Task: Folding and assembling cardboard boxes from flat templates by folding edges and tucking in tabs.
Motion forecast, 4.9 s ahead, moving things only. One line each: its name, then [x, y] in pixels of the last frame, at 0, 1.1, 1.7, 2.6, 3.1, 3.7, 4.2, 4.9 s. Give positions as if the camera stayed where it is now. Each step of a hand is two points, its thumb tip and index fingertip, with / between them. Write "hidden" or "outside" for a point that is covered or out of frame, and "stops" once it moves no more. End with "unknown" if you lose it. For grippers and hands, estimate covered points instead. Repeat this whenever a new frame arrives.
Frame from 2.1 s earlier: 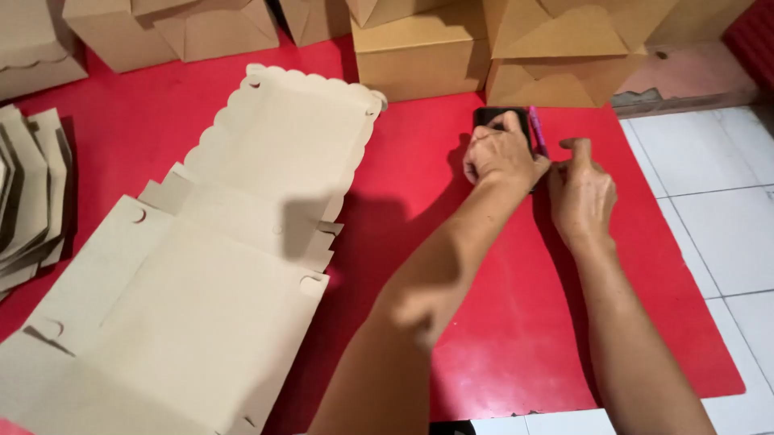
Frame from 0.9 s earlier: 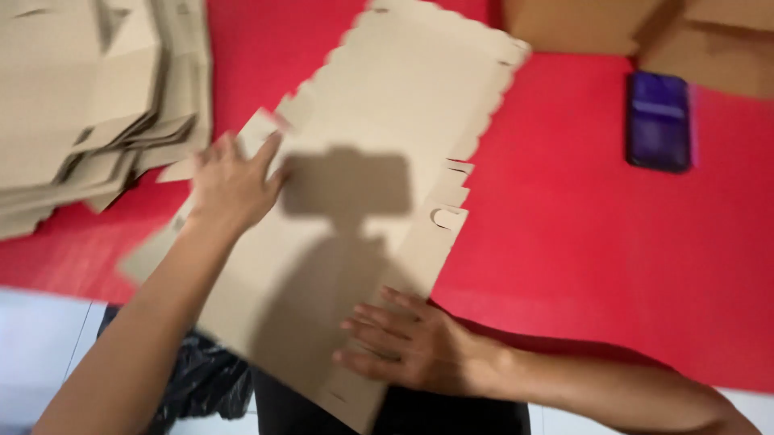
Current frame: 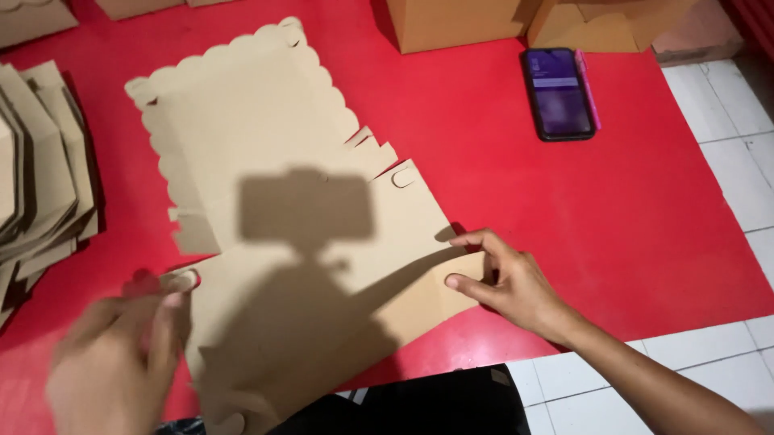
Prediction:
scalloped cardboard box template: [290, 217] [296, 222] [301, 225] [291, 212] [294, 202] [293, 206] [276, 198] [288, 202]
left hand: [177, 310]/[187, 280] [269, 430]/[268, 425] outside/[260, 424] [372, 396]/[318, 319] [292, 396]/[220, 348] [129, 380]/[125, 314] [149, 362]/[141, 305] [323, 297]/[275, 246]
right hand: [452, 281]/[453, 247] [473, 315]/[450, 302] [474, 310]/[458, 298] [362, 380]/[329, 334] [433, 314]/[414, 256] [416, 279]/[375, 254] [372, 287]/[341, 233] [368, 289]/[331, 237]

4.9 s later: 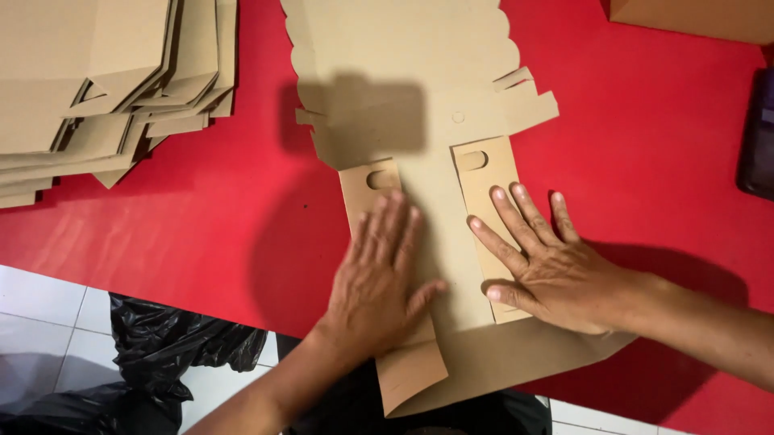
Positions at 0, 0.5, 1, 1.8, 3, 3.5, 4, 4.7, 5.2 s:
scalloped cardboard box template: [415, 155] [420, 146] [429, 159] [407, 159] [433, 171] [431, 182] [421, 183] [420, 169] [413, 162]
left hand: [445, 281]/[413, 208] [438, 238]/[405, 167] [339, 198]/[297, 147] [283, 126]/[249, 92] [400, 158]/[360, 93] [338, 298]/[321, 228] [316, 301]/[335, 256] [332, 339]/[341, 320] [337, 334]/[350, 317]
right hand: [486, 287]/[471, 219] [482, 282]/[469, 211] [545, 162]/[525, 125] [528, 109]/[541, 61] [550, 167]/[546, 106] [580, 242]/[559, 186] [527, 384]/[473, 320] [602, 283]/[578, 257] [612, 257]/[602, 208]

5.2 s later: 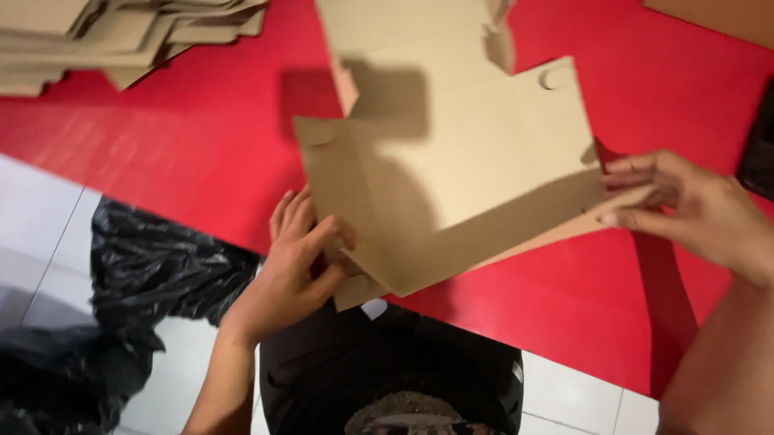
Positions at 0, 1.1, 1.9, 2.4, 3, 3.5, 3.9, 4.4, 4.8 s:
scalloped cardboard box template: [433, 103] [480, 61] [471, 56] [465, 62] [484, 60] [500, 56] [520, 55] [531, 59] [522, 66]
left hand: [337, 263]/[352, 247] [578, 256]/[537, 254] [496, 229]/[491, 250] [475, 241]/[483, 260] [489, 244]/[499, 263] [509, 242]/[512, 216] [506, 245]/[523, 202] [484, 251]/[532, 198] [500, 248]/[487, 265]
right hand: [611, 222]/[607, 177] [567, 215]/[558, 212] [530, 234]/[510, 210] [517, 229]/[508, 220] [525, 231]/[526, 228] [529, 232]/[531, 231] [534, 235]/[539, 233] [527, 236]/[527, 217] [523, 237]/[518, 210]

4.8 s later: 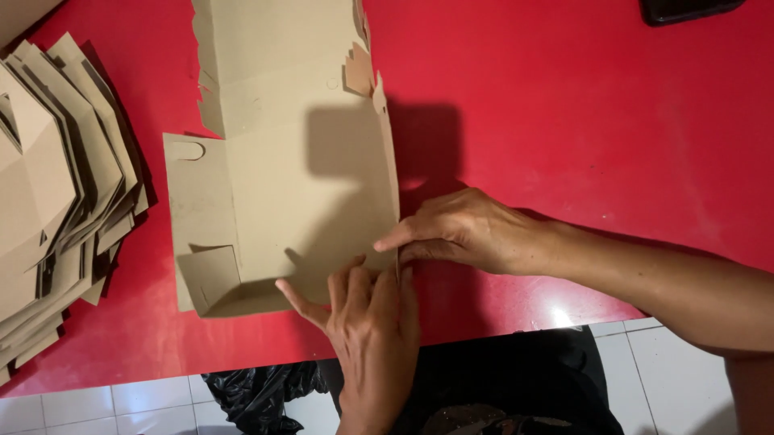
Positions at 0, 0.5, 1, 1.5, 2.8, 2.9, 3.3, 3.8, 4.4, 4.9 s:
scalloped cardboard box template: [299, 121] [304, 129] [284, 128] [256, 126] [275, 107] [281, 99] [190, 200] [185, 243] [208, 225] [200, 230]
left hand: [402, 271]/[398, 294] [410, 265]/[401, 295] [213, 355]/[217, 327] [300, 268]/[277, 257] [181, 118]/[196, 134] [171, 124]/[183, 124] [151, 310]/[158, 341] [360, 227]/[351, 210] [388, 185]/[391, 204] [406, 203]/[403, 172]
right hand: [405, 257]/[380, 240] [408, 266]/[413, 258] [451, 235]/[446, 216] [398, 220]/[383, 183] [401, 267]/[404, 273] [408, 264]/[412, 269] [420, 193]/[427, 194] [436, 233]/[439, 221] [424, 214]/[441, 223] [417, 179]/[420, 194]

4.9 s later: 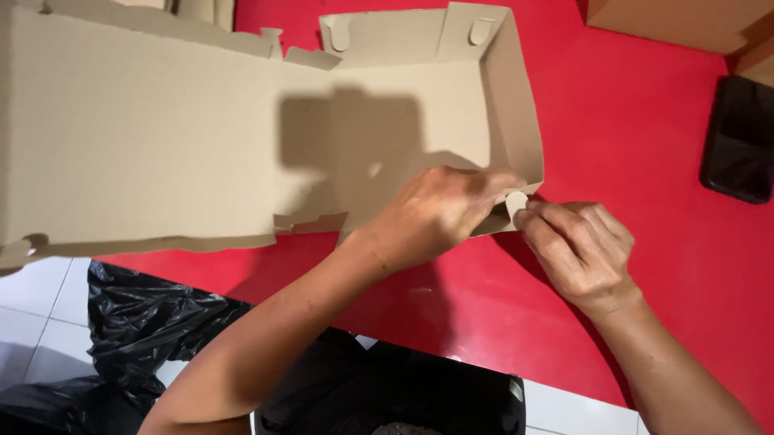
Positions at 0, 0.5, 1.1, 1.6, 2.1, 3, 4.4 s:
scalloped cardboard box template: [302, 143] [318, 144] [326, 152] [325, 158] [308, 160] [292, 193] [367, 267]
left hand: [517, 219]/[525, 193] [499, 197]/[524, 190] [509, 208]/[540, 190] [504, 212]/[549, 185] [501, 205]/[531, 190] [467, 231]/[477, 236] [485, 419]/[493, 407]
right hand: [528, 204]/[527, 218] [533, 202]/[527, 202] [537, 204]/[538, 206] [542, 197]/[545, 207] [532, 207]/[530, 211] [505, 230]/[518, 225] [530, 188]/[522, 194]

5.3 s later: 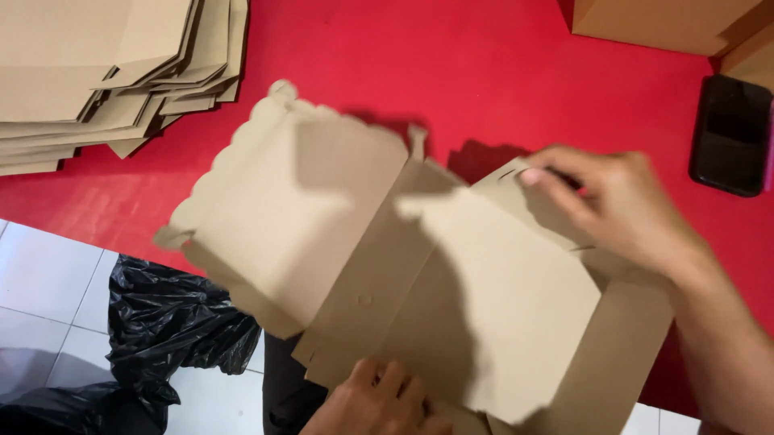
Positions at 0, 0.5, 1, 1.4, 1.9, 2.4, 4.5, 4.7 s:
scalloped cardboard box template: [393, 266] [436, 232] [453, 212] [440, 243] [493, 180] [453, 193] [312, 66] [349, 181]
left hand: [417, 393]/[420, 412] [427, 334]/[433, 346] [396, 356]/[418, 304] [325, 58]/[372, 141] [362, 166]/[382, 144] [346, 204]/[461, 206] outside [246, 214]/[123, 167]
right hand: [532, 182]/[518, 177] [708, 227]/[678, 190] [557, 280]/[548, 264] [551, 361]/[541, 307] [731, 188]/[728, 181] [554, 167]/[556, 177] [622, 20]/[622, 6] [512, 201]/[507, 205]

